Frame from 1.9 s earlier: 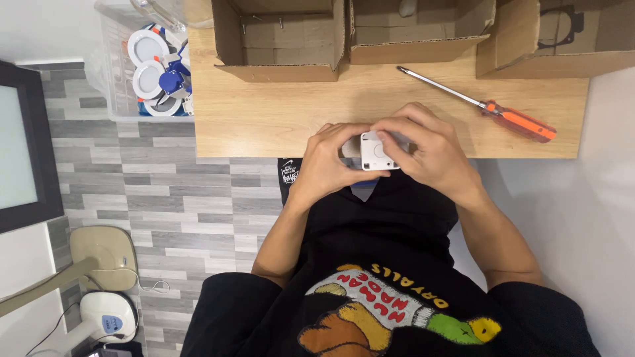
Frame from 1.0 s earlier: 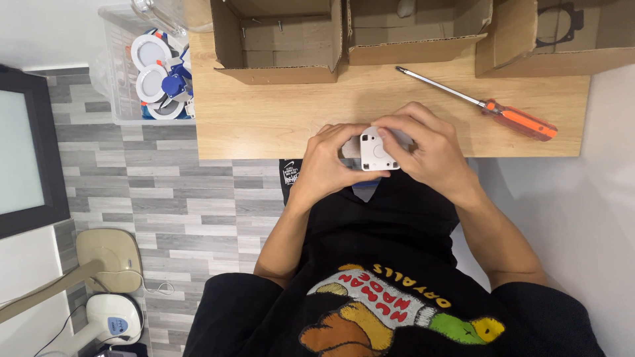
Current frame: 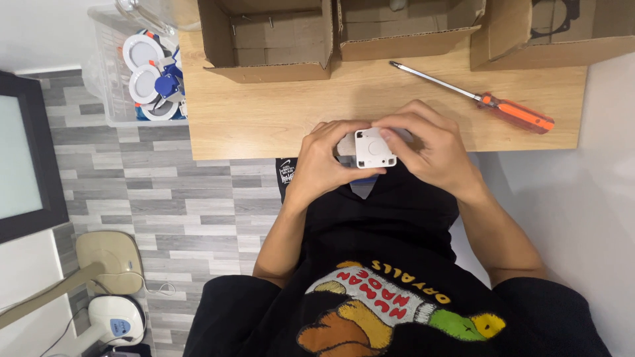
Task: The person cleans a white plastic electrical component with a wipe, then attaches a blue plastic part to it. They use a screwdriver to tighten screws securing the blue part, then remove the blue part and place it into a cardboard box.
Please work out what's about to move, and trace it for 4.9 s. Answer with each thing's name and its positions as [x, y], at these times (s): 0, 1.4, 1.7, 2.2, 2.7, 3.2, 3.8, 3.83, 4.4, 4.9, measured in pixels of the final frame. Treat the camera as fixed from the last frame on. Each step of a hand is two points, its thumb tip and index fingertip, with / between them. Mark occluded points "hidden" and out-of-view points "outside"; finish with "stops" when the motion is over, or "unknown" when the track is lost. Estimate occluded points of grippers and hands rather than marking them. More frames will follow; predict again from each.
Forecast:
small white wipe: [397, 133] [387, 150] [388, 150] [388, 151] [396, 127] [393, 122] [405, 108] [405, 106] [420, 125] [422, 132]
left hand: [382, 172]/[371, 127] [383, 170]/[373, 126] [383, 170]/[373, 126] [382, 171]/[373, 126] [383, 173]/[370, 127] [381, 173]/[366, 112] [386, 158]/[369, 115] [383, 160]/[372, 114] [368, 176]/[380, 111] [394, 171]/[383, 110]
right hand: [384, 128]/[375, 123] [387, 151]/[378, 150] [386, 152]/[378, 151] [387, 153]/[380, 153] [387, 123]/[384, 118] [382, 119]/[380, 112] [392, 109]/[388, 99] [392, 110]/[388, 100] [405, 122]/[398, 116] [403, 131]/[399, 128]

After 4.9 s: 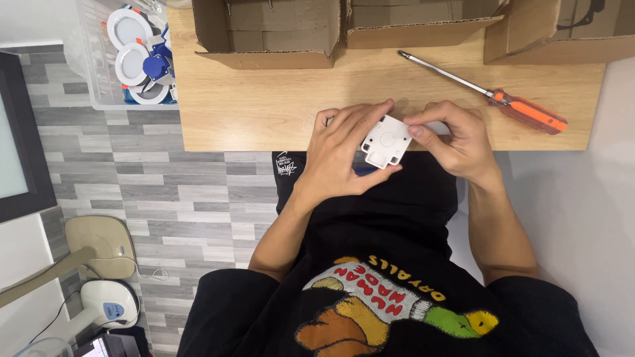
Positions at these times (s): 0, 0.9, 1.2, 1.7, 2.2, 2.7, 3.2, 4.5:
small white wipe: [431, 128] [431, 131] [432, 132] [425, 144] [425, 144] [425, 146] [425, 144] [404, 122]
left hand: [399, 168]/[391, 103] [399, 165]/[395, 107] [400, 164]/[393, 105] [402, 159]/[392, 105] [405, 160]/[392, 106] [407, 162]/[392, 108] [408, 161]/[392, 108] [404, 154]/[378, 111]
right hand: [411, 126]/[407, 122] [409, 128]/[403, 124] [412, 128]/[404, 123] [405, 138]/[401, 131] [404, 137]/[400, 131] [404, 138]/[401, 134] [403, 135]/[401, 130] [410, 131]/[404, 118]

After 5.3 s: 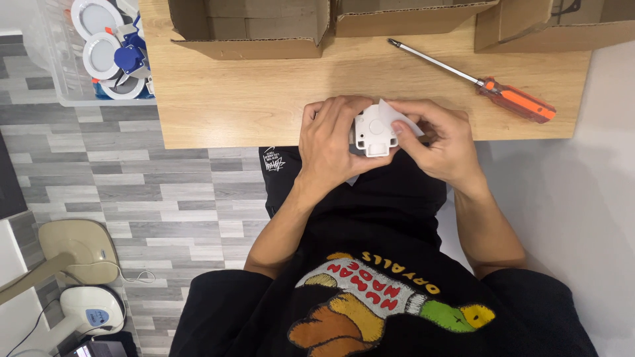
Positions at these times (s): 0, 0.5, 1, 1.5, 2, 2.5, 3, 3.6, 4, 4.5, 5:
small white wipe: [397, 118] [395, 118] [397, 122] [401, 123] [402, 127] [402, 126] [404, 126] [402, 128] [402, 128] [402, 129] [382, 127]
right hand: [396, 123]/[391, 102] [394, 123]/[387, 102] [396, 127]/[387, 111] [399, 123]/[390, 112] [397, 122]/[392, 119] [395, 122]/[390, 116] [397, 122]/[391, 117] [396, 122]/[391, 118] [396, 124]/[391, 120] [396, 127]/[392, 123] [390, 124]/[381, 117]

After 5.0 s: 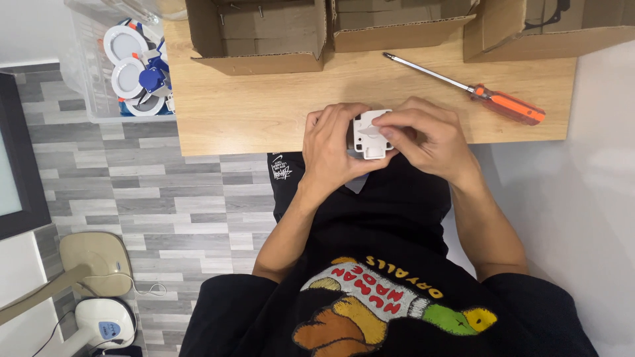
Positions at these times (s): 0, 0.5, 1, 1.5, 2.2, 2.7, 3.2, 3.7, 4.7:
white industrial socket with blue lid: [372, 133] [369, 135] [368, 135] [367, 135] [366, 133] [365, 134] [364, 135] [361, 135] [358, 132]
small white wipe: [375, 129] [359, 134] [359, 138] [359, 139] [362, 139] [363, 137] [361, 136] [359, 137] [368, 133]
right hand: [383, 126]/[374, 119] [368, 129]/[360, 130] [370, 130]/[360, 132] [370, 131]/[360, 132] [372, 131]/[362, 134] [374, 130]/[364, 132] [371, 131]/[361, 131] [369, 132]/[361, 133] [375, 128]/[366, 126]

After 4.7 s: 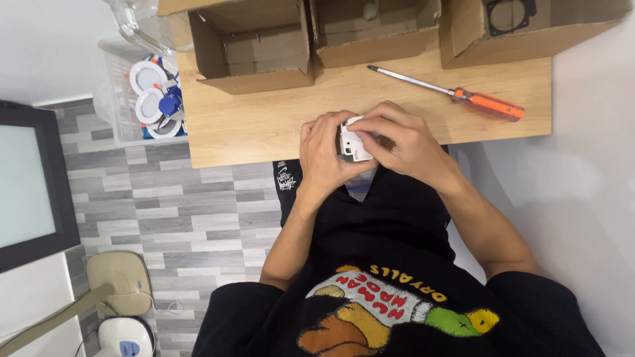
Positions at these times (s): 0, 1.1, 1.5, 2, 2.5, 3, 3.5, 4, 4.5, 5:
white industrial socket with blue lid: [354, 140] outside outside outside outside outside outside outside hidden hidden
small white wipe: [353, 136] [397, 112] [394, 110] [365, 116] [363, 107] [360, 107] [364, 115] [368, 122] hidden hidden
white industrial socket with blue lid: hidden hidden hidden hidden hidden [185, 78] [154, 125] [236, 146] [345, 138] [354, 136]
left hand: [376, 153]/[354, 118] outside [331, 21]/outside [151, 92]/[138, 88] [206, 95]/[183, 94] [200, 84]/[172, 73] [167, 122]/[133, 120] [262, 155]/[235, 133] [362, 154]/[357, 131] [371, 148]/[370, 133]
right hand: [360, 130]/[351, 129] [402, 109]/[394, 106] [398, 109]/[390, 103] [366, 113]/[362, 111] [366, 102]/[361, 97] [365, 105]/[361, 99] [366, 116]/[366, 106] [367, 127]/[368, 116] [355, 160]/[361, 125] [356, 161]/[364, 118]

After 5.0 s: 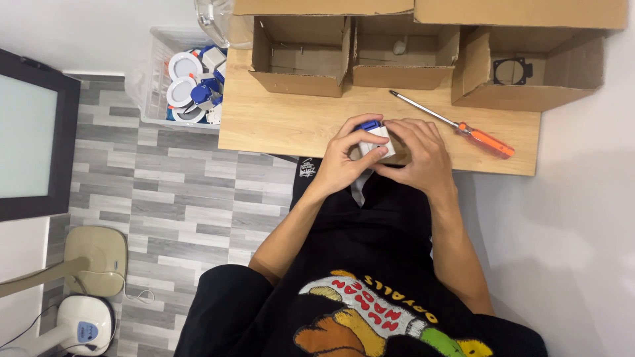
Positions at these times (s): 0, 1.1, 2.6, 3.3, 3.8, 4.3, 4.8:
small white round cap: hidden hidden hidden [363, 146] [363, 146] [360, 113] [340, 78]
left hand: [387, 152]/[389, 139] [388, 156]/[392, 138] [382, 150]/[389, 140] [386, 150]/[386, 136] [384, 150]/[388, 137] [367, 123]/[359, 112] [341, 73]/[353, 71]

